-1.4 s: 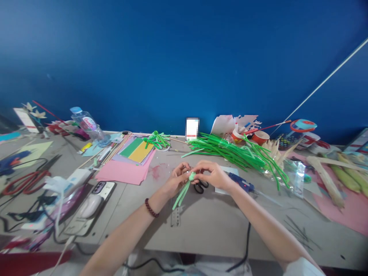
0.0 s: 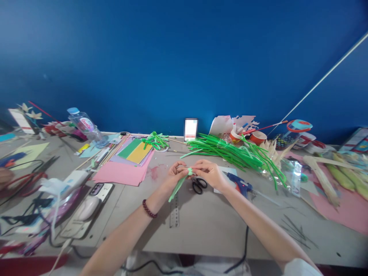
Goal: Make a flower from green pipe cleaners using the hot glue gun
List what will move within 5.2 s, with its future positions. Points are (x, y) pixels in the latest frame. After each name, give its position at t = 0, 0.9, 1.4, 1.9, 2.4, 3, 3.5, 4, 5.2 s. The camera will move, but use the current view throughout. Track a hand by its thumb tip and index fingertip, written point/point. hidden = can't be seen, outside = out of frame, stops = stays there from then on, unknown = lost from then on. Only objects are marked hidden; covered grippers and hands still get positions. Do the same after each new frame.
right hand: (192, 171)/(189, 169) (192, 172)/(189, 169) (192, 173)/(189, 171) (193, 172)/(188, 170) (194, 173)/(189, 169) (196, 171)/(194, 166) (195, 171)/(194, 162) (194, 171)/(195, 162) (195, 172)/(196, 158)

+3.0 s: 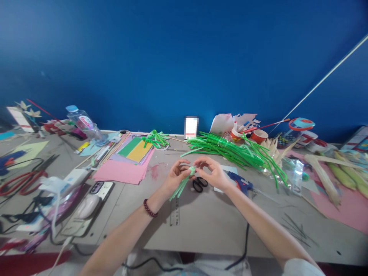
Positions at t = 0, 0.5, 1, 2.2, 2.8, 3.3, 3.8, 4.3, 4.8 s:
right hand: (197, 169)/(194, 165) (196, 169)/(195, 161) (194, 169)/(195, 161) (195, 170)/(197, 157) (199, 171)/(196, 156) (199, 175)/(198, 155) (202, 163)/(204, 152) (199, 162)/(198, 160) (198, 162)/(197, 159)

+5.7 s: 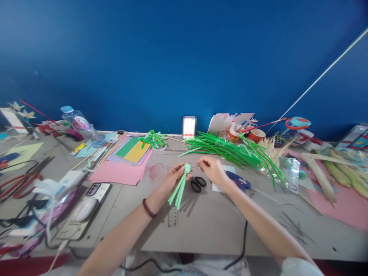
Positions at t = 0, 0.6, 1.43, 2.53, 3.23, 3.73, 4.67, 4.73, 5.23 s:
light green pipe cleaner flower: (182, 181) (185, 180) (182, 180) (182, 180) (184, 177) (182, 180) (186, 174) stops
right hand: (198, 161)/(201, 168) (195, 166)/(192, 165) (192, 170)/(189, 170) (190, 171)/(187, 169) (189, 173)/(187, 171) (192, 172)/(187, 168) (194, 167)/(192, 167) stops

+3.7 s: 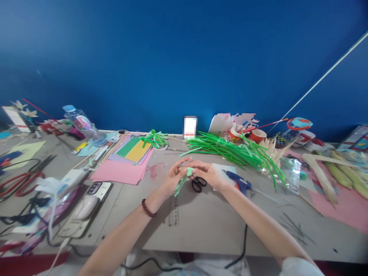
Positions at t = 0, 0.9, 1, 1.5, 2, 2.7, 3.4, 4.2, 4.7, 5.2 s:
left hand: (188, 170)/(190, 159) (191, 173)/(187, 163) (190, 172)/(186, 162) (190, 174)/(186, 163) (190, 175)/(186, 162) (190, 171)/(185, 155) (188, 169)/(183, 154) (190, 171)/(185, 157) (189, 172)/(188, 160) (190, 171)/(184, 159)
right hand: (193, 171)/(188, 168) (195, 167)/(193, 167) (195, 167)/(192, 167) (195, 168)/(192, 169) (195, 169)/(193, 173) (203, 164)/(200, 159) (198, 160)/(197, 155) (192, 169)/(188, 165) (193, 170)/(189, 168) (190, 167)/(191, 165)

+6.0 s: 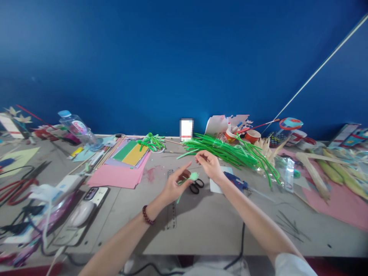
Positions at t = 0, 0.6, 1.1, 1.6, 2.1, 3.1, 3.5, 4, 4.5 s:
light green pipe cleaner flower: (187, 182) (182, 180) (184, 181) (180, 179) (180, 179) (178, 181) (180, 179) stops
left hand: (192, 180)/(191, 164) (185, 173)/(187, 163) (187, 175)/(190, 163) (184, 171)/(187, 162) (184, 169)/(184, 165) (184, 171)/(186, 165) (184, 169)/(185, 163) (186, 170)/(186, 172) (187, 171)/(186, 173)
right hand: (197, 156)/(196, 159) (196, 159)/(193, 158) (193, 162)/(191, 164) (199, 159)/(198, 160) (198, 162)/(197, 165) (187, 168)/(184, 166) (187, 170)/(183, 161) stops

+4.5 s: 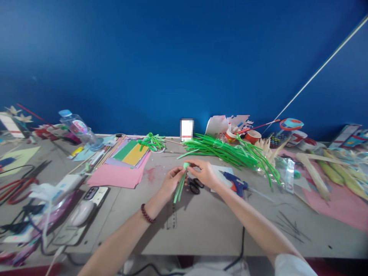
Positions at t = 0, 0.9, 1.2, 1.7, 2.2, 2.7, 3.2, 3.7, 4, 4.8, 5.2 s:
left hand: (187, 171)/(186, 173) (189, 173)/(187, 177) (189, 173)/(187, 178) (187, 171)/(186, 173) (187, 171)/(188, 175) (187, 173)/(188, 177) (186, 175)/(186, 181) (184, 177)/(184, 183) (185, 175)/(185, 180) stops
right hand: (189, 168)/(184, 163) (191, 173)/(187, 173) (191, 174)/(188, 173) (191, 172)/(186, 163) (191, 171)/(186, 164) (191, 170)/(188, 170) (189, 178)/(184, 169) (187, 180)/(182, 172) (187, 175)/(183, 171) (196, 138)/(186, 132) (197, 134)/(198, 123)

